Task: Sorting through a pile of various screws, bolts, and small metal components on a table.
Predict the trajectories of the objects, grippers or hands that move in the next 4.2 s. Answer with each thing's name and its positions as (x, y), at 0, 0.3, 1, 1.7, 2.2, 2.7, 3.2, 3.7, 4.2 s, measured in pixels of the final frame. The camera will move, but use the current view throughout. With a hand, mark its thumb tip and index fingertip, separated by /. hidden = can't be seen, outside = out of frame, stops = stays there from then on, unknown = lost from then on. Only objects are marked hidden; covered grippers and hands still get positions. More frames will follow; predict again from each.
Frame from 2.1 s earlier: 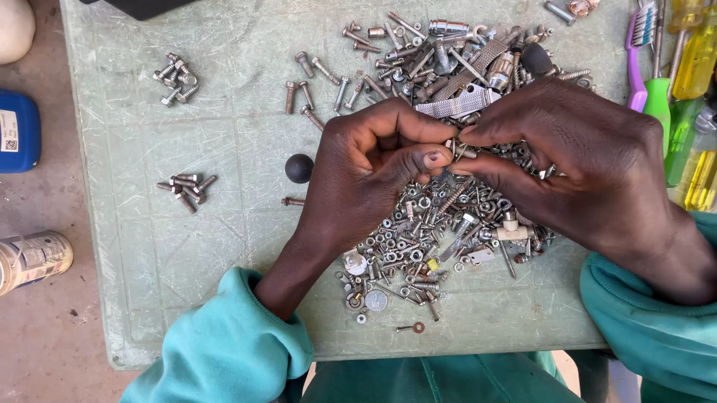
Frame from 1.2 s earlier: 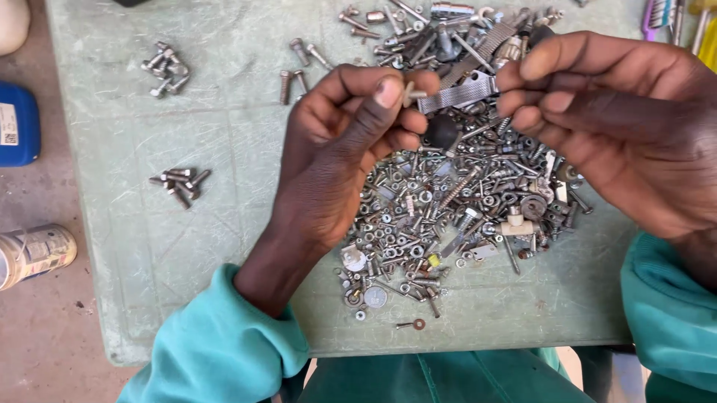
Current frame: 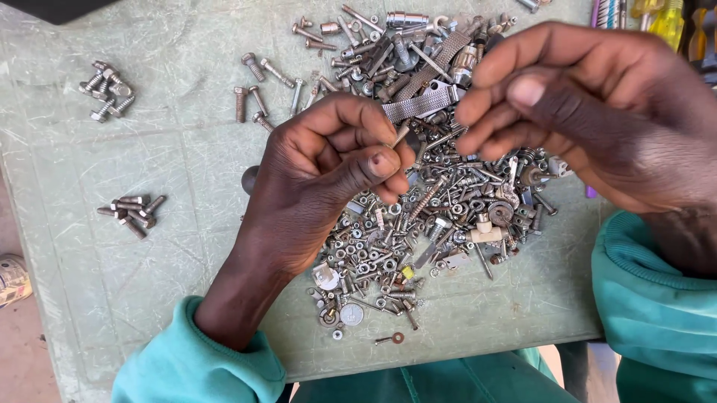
short hex bolt with washer: (399, 137) (396, 137) (424, 156) (434, 162) (439, 168) (429, 166) (419, 159) stops
small steel hex nut: hidden (547, 55) (437, 150) hidden hidden (435, 166) (423, 160) stops
left hand: (396, 163)/(388, 139) (395, 152)/(392, 127) (402, 167)/(408, 141) (408, 170)/(415, 149) (420, 184)/(426, 168) (413, 172)/(411, 155) (402, 161)/(400, 145) (403, 164)/(403, 148) (396, 159)/(400, 141)
right hand: (513, 90)/(475, 81) (538, 74)/(521, 63) (456, 160)/(433, 124) (470, 170)/(447, 155) (447, 160)/(459, 189) (442, 167)/(444, 171) (470, 179)/(436, 151) (529, 195)/(444, 137) (533, 176)/(444, 129)

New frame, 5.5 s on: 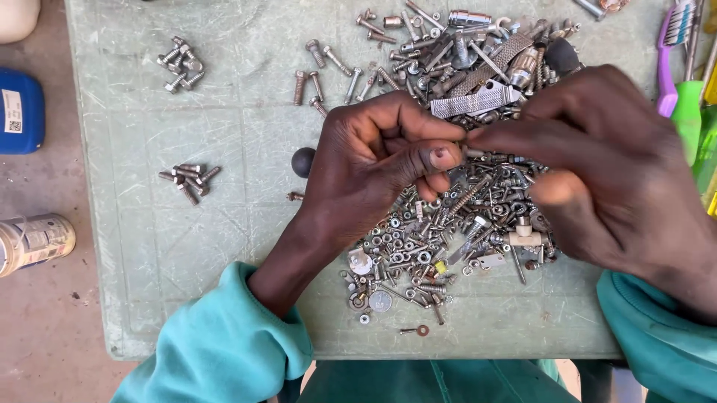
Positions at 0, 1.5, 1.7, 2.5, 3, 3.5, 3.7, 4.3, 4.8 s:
short hex bolt with washer: (472, 151) (156, 182) (203, 156) stops
short steel hex bolt: hidden hidden hidden hidden (523, 163) (493, 165) (498, 173) (497, 172) (513, 177)
small steel hex nut: hidden hidden hidden hidden (545, 149) (503, 162) (510, 161) (516, 158) (519, 167)
left hand: (455, 153)/(456, 136) (136, 211)/(131, 184) (175, 202)/(154, 171) (230, 233)/(237, 230) (520, 167)/(530, 147) (492, 166)/(494, 160) (495, 177)/(498, 166) (492, 178)/(494, 172) (465, 186)/(500, 178)
right hand: (544, 188)/(482, 132) (460, 252)/(460, 236) (459, 246)/(467, 237) (514, 233)/(496, 211) (550, 173)/(552, 134) (497, 184)/(515, 148) (504, 178)/(515, 144) (514, 174)/(524, 139) (526, 178)/(514, 150)

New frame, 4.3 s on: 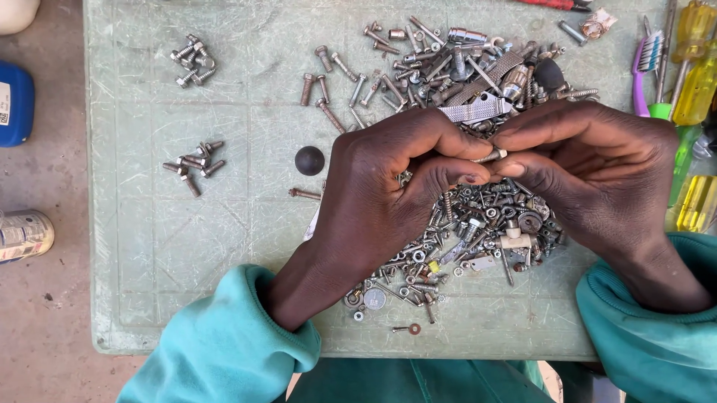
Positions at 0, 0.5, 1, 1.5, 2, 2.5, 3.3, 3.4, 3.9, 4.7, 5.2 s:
short steel hex bolt: (486, 158) (498, 162) (494, 166) (498, 169) (482, 153) (484, 158) (494, 166) (495, 164) (496, 161) (494, 151) (490, 153)
small steel hex nut: (502, 153) (504, 159) (507, 163) (510, 168) (497, 149) (495, 157) (505, 165) (505, 163) (506, 161) (494, 149) (488, 151)
left hand: (481, 162)/(483, 159) (458, 168)/(489, 163) (488, 168)/(481, 157) (493, 176)/(470, 172) (476, 158)/(456, 150) (476, 163)/(462, 152) (486, 165)/(482, 150) (490, 165)/(478, 162) (479, 160)/(477, 146) (474, 151)/(472, 139) (474, 157)/(471, 141)
right hand: (500, 167)/(509, 137) (511, 167)/(501, 145) (507, 186)/(517, 155) (506, 179)/(500, 158) (630, 152)/(515, 154) (606, 138)/(493, 143) (496, 181)/(517, 149) (501, 177)/(520, 148) (567, 165)/(543, 131) (580, 122)/(525, 117) (596, 113)/(516, 131)

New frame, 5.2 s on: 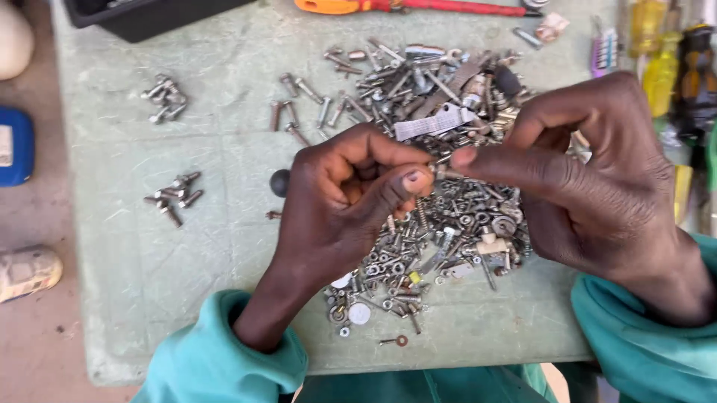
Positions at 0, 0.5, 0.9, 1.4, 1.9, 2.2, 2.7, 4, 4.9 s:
short steel hex bolt: (445, 172) (448, 172) (438, 168) (431, 151) (143, 176) (217, 164) stops
small steel hex nut: (440, 171) (441, 170) (436, 168) (429, 156) hidden hidden hidden hidden hidden
brownish steel hex bolt: (173, 216) (173, 216) (173, 216) (173, 216) (173, 216) (173, 216) (173, 216) hidden (436, 124)
left hand: (425, 180)/(425, 162) (428, 177)/(428, 162) (424, 175)/(422, 160) (417, 164)/(417, 146) (130, 185)/(123, 176) (158, 187)/(146, 161) (163, 283)/(160, 262) (176, 222)/(150, 235) (455, 153)/(454, 115)
right hand: (542, 127)/(465, 151) (543, 122)/(483, 136) (515, 139)/(454, 161) (540, 155)/(476, 121) (536, 170)/(474, 131) (510, 170)/(447, 149) (421, 312)/(401, 303) (421, 271)/(422, 261) (500, 181)/(504, 157)

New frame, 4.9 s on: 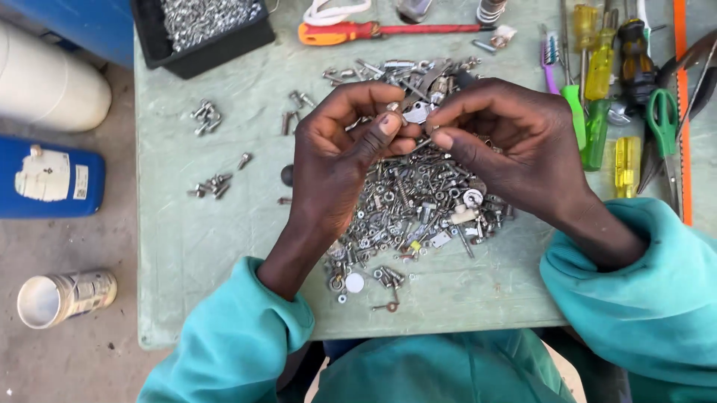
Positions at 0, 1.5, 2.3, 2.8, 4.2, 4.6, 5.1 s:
brownish steel hex bolt: (394, 109) (428, 147) (428, 153) (430, 153) (436, 157) (429, 159) (428, 150)
small steel hex nut: (434, 129) (434, 135) (443, 148) (448, 139) (455, 154) (450, 149) (444, 143)
left hand: (396, 118)/(398, 96) (418, 156)/(409, 150) (415, 158)/(403, 152) (416, 161)/(403, 158) (418, 162)/(412, 160) (419, 159)/(407, 170) (412, 155)/(402, 154)
right hand: (435, 138)/(435, 120) (432, 141)/(433, 127) (444, 154)/(449, 136) (446, 152)/(463, 124) (449, 178)/(466, 148) (439, 151)/(449, 151) (447, 157)/(446, 133)

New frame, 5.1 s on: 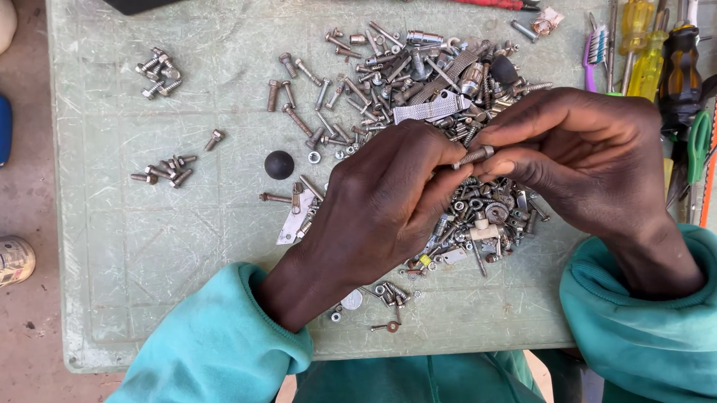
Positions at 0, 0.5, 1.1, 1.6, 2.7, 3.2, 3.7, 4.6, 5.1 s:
brownish steel hex bolt: (469, 158) (476, 161) (474, 159) (470, 164) (481, 176) (462, 155) (463, 149) (464, 158) (471, 148)
small steel hex nut: (488, 150) (513, 144) (498, 151) (493, 160) (497, 173) (479, 150) (476, 145) (477, 158) (475, 149)
left hand: (463, 169)/(450, 166) (472, 170)/(461, 166) (462, 166)/(454, 169) (464, 171)/(448, 177) (476, 185)/(456, 191) (460, 164)/(447, 159) (457, 160)/(447, 154) (473, 171)/(462, 145) (462, 156)/(448, 161)
right hand: (491, 169)/(492, 136) (520, 157)/(515, 130) (492, 163)/(502, 136) (484, 177)/(495, 142) (516, 150)/(496, 185) (605, 159)/(472, 142) (594, 188)/(489, 127) (483, 163)/(493, 144) (481, 160)/(496, 140)

